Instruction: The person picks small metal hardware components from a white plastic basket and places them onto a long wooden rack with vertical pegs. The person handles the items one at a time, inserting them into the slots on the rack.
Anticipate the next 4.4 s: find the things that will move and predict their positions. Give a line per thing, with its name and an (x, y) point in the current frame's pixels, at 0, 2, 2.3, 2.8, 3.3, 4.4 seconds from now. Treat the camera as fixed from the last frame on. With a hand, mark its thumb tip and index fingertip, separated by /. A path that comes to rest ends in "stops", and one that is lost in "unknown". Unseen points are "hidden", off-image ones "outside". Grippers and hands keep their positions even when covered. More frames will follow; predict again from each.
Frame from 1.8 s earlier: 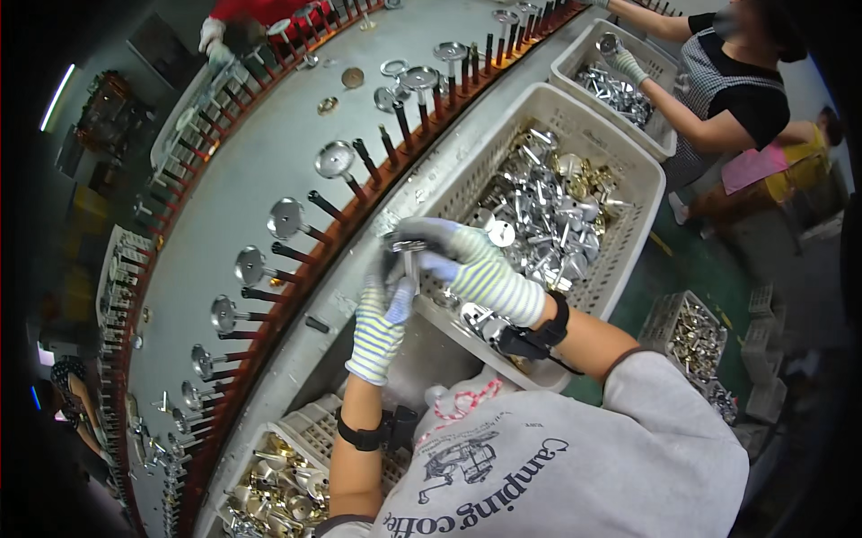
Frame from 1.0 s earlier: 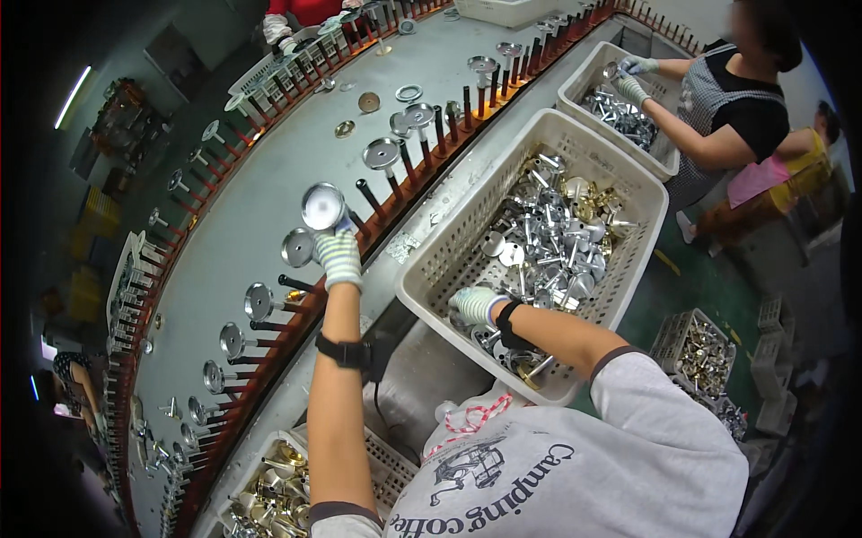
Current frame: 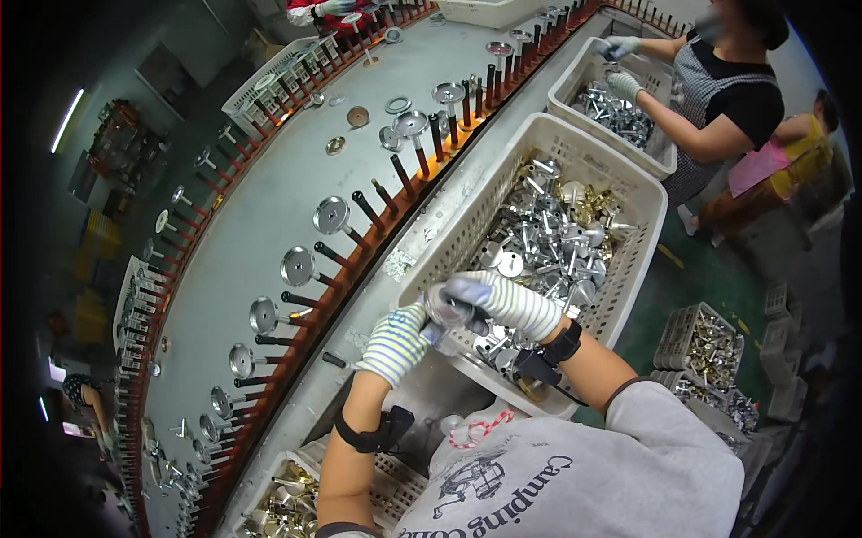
silver disc with stem: (448, 307) hidden hidden hidden (447, 402) (223, 383)
silver disc with stem: hidden hidden hidden hidden (477, 291) (469, 312)
left hand: (435, 321)/(428, 299) (451, 430)/(450, 423) (465, 419)/(465, 409) (461, 420)/(463, 413) (456, 405)/(441, 398) (241, 378)/(236, 375)
right hand: (460, 272)/(455, 304) (492, 363)/(494, 347) (486, 358)/(495, 347) (504, 339)/(501, 336) (500, 266)/(494, 261) (487, 286)/(459, 287)

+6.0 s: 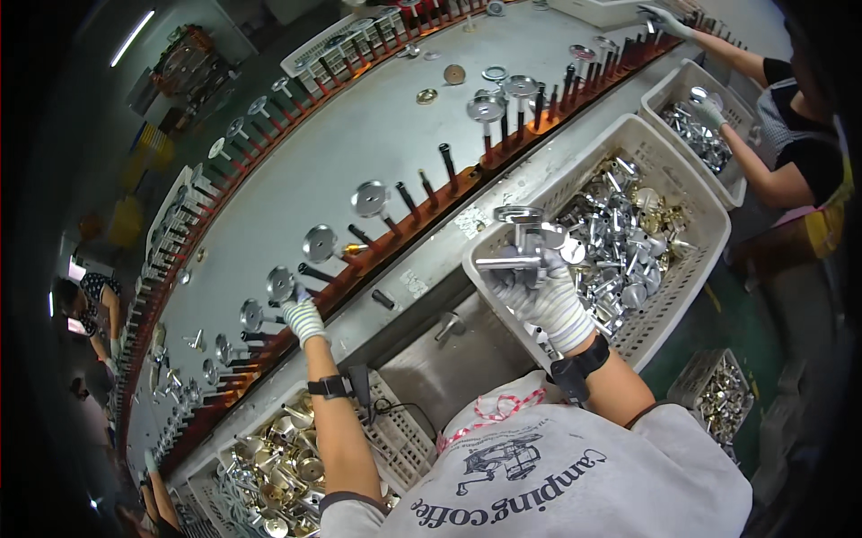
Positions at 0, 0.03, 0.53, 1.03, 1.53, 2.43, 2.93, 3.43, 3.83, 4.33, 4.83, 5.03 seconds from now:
silver disc with stem: (519, 261) (520, 259) (484, 235) (328, 238) (276, 269) (246, 320) hidden hidden hidden hidden hidden hidden
silver disc with stem: (519, 217) (519, 213) (562, 234) (533, 237) (504, 239) (404, 248) (320, 227) (302, 287) (302, 287) (302, 287) hidden hidden
silver disc with stem: hidden hidden (490, 274) (514, 275) (503, 276) (507, 270) (517, 206) (444, 146) (358, 232) stops
silver disc with stem: (448, 327) (448, 327) (448, 327) (448, 327) (448, 327) (448, 327) (448, 327) (448, 327) (444, 325) (464, 309) (458, 276) (454, 266)
left hand: (303, 283)/(293, 283) (302, 282)/(290, 282) (455, 280)/(459, 255) (364, 243)/(357, 228) (298, 269)/(302, 264) (410, 276)/(406, 243) (338, 227)/(345, 226) (418, 308)/(401, 294) (445, 328)/(444, 322) (444, 309)/(447, 305) (430, 292)/(440, 299) (428, 288)/(438, 287)
right hand: (549, 252)/(527, 254) (544, 253)/(525, 252) (506, 270)/(497, 249) (521, 265)/(511, 249) (511, 270)/(505, 251) (483, 283)/(473, 275) (513, 193)/(496, 217) (443, 164)/(452, 157) (509, 213)/(513, 214) (529, 295)/(530, 276) (534, 311)/(524, 299) (536, 321)/(532, 300)

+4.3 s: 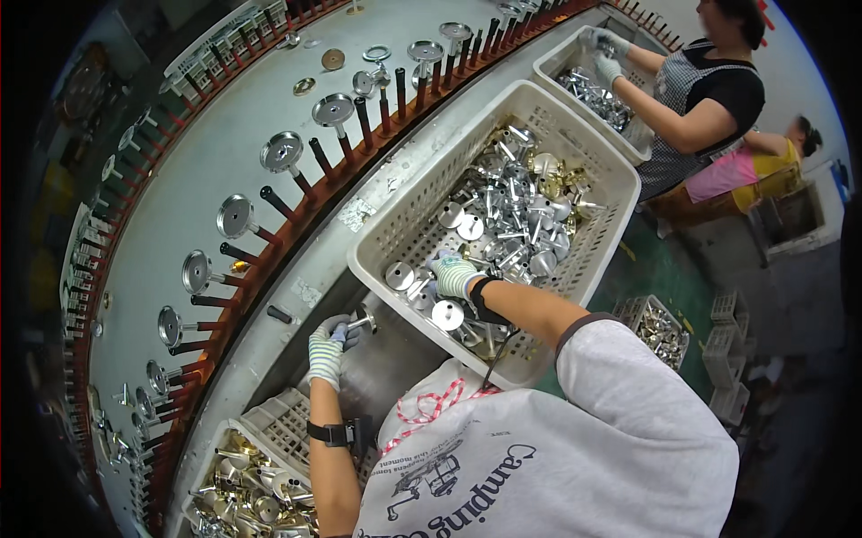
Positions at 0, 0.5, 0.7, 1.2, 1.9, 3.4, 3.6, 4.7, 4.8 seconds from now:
silver disc with stem: (362, 321) (337, 294) (327, 287) (258, 164) (233, 228) hidden hidden hidden hidden
silver disc with stem: hidden hidden hidden hidden (372, 256) (215, 215) (219, 219) (149, 337) (149, 337)
silver disc with stem: hidden hidden hidden hidden hidden (477, 155) (418, 190) (378, 226) (300, 214)
silver disc with stem: hidden hidden hidden hidden hidden (446, 220) (440, 209) (419, 272) (404, 270)
silver disc with stem: hidden hidden hidden hidden hidden (482, 238) (456, 246) (439, 283) (433, 281)
left hand: (344, 322)/(348, 316) (319, 312)/(333, 317) (313, 310)/(325, 306) (282, 170)/(281, 166) (371, 283)/(382, 280) (250, 218)/(246, 221) (244, 230)/(235, 227) (355, 232)/(354, 210) (280, 217)/(302, 210)
right hand: (433, 288)/(431, 266) (441, 307)/(428, 294) (447, 316)/(438, 292) (462, 308)/(452, 309) (419, 268)/(388, 254) (472, 196)/(457, 199) (442, 198)/(415, 209) (409, 246)/(388, 258) (408, 268)/(392, 253)

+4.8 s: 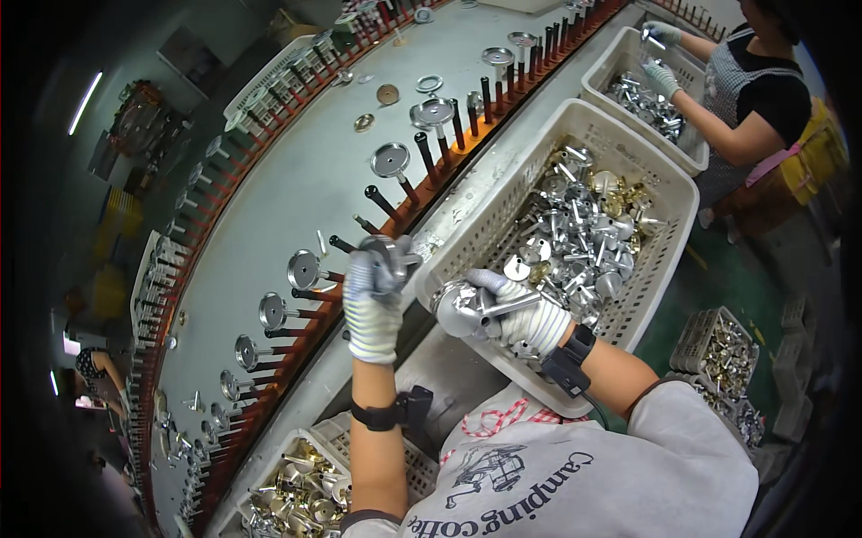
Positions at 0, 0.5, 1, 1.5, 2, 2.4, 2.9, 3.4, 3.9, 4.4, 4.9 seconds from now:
silver disc with stem: (384, 260) (282, 277) (296, 290) (274, 325) (274, 325) hidden hidden hidden hidden hidden hidden
silver disc with stem: (461, 312) (465, 302) (481, 303) (507, 288) (349, 269) (301, 261) (308, 298) (308, 298) (308, 298) hidden hidden
silver disc with stem: hidden (453, 289) (468, 288) (467, 277) (466, 271) (467, 282) (463, 282) (347, 195) (334, 228) (334, 228) hidden
silver disc with stem: (498, 308) (510, 306) (522, 305) (519, 295) (510, 293) (511, 301) (523, 285) (530, 286) (525, 278) (475, 298) (375, 333)
left hand: (365, 256)/(384, 249) (269, 277)/(277, 263) (282, 289)/(286, 283) (484, 317)/(469, 289) (342, 299)/(358, 290) (320, 258)/(316, 252) (392, 298)/(368, 270) (370, 208)/(359, 205) (409, 258)/(396, 248) (465, 327)/(475, 317) (380, 364)/(383, 350)
right hand: (476, 298)/(463, 283) (487, 307)/(472, 277) (497, 291)/(488, 277) (488, 263)/(478, 268) (494, 257)/(474, 270) (493, 261)/(474, 276) (490, 276)/(474, 271) (499, 252)/(476, 264) (501, 241)/(488, 244) (494, 219)/(494, 210) (539, 222)/(544, 193)

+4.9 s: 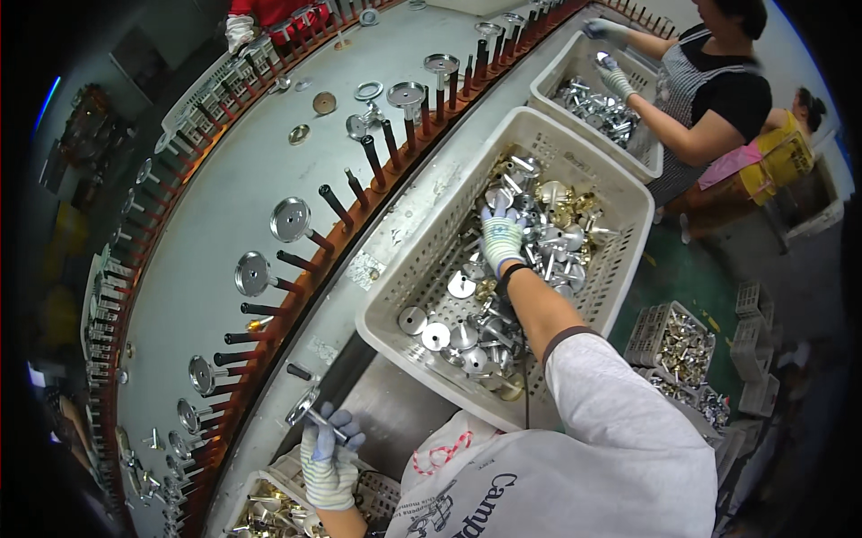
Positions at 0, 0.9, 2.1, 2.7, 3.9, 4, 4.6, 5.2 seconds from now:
silver disc with stem: (310, 408) (224, 377) (317, 430) (307, 404) (213, 360) (213, 360) (213, 360) hidden
silver disc with stem: hidden hidden hidden hidden (448, 308) (447, 319) (414, 369) (334, 344)
silver disc with stem: hidden hidden hidden hidden (454, 338) (440, 353) (423, 378) (406, 402)
silver disc with stem: hidden hidden hidden hidden (496, 348) (503, 362) (460, 409) (487, 395)
left hand: (324, 427)/(326, 407) (271, 358)/(267, 339) (337, 433)/(327, 408) (329, 401)/(326, 376) (265, 337)/(249, 327) (291, 353)/(269, 335) (419, 362)/(400, 335) (342, 347)/(319, 325)
right hand: (482, 239)/(486, 207) (490, 262)/(480, 251) (452, 285)/(462, 248) (454, 301)/(450, 271) (452, 319)/(447, 313) (449, 327)/(439, 322) (420, 375)/(400, 364) (418, 356)/(404, 373)

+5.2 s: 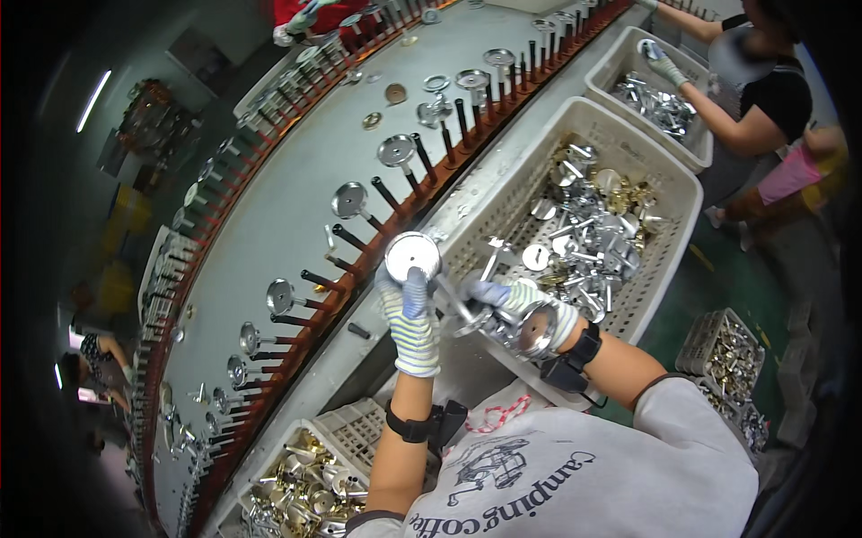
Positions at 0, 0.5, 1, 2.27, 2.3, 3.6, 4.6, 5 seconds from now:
silver disc with stem: (412, 257) (274, 301) (297, 271) hidden hidden hidden hidden hidden
silver disc with stem: (465, 316) (471, 320) (477, 311) (296, 271) (297, 272) (242, 358) hidden hidden
silver disc with stem: (536, 330) (540, 333) (545, 317) (553, 294) (553, 290) (295, 251) (281, 290) (281, 290)
silver disc with stem: hidden hidden hidden (483, 304) (484, 301) (484, 285) (340, 201) (315, 246)
silver disc with stem: hidden hidden (514, 325) (528, 323) (528, 320) (530, 310) (529, 309) (531, 302)
left hand: (416, 271)/(398, 254) (296, 286)/(298, 282) (389, 301)/(373, 283) (322, 283)/(310, 278) (327, 282)/(311, 277) (320, 253)/(316, 251) (360, 208)/(354, 209) (344, 243)/(341, 248)
right hand: (480, 284)/(466, 302) (483, 289)/(473, 310) (478, 283)/(470, 301) (482, 274)/(466, 291) (486, 273)/(470, 288) (497, 260)/(480, 274) (493, 257)/(475, 269) (504, 244)/(483, 255)

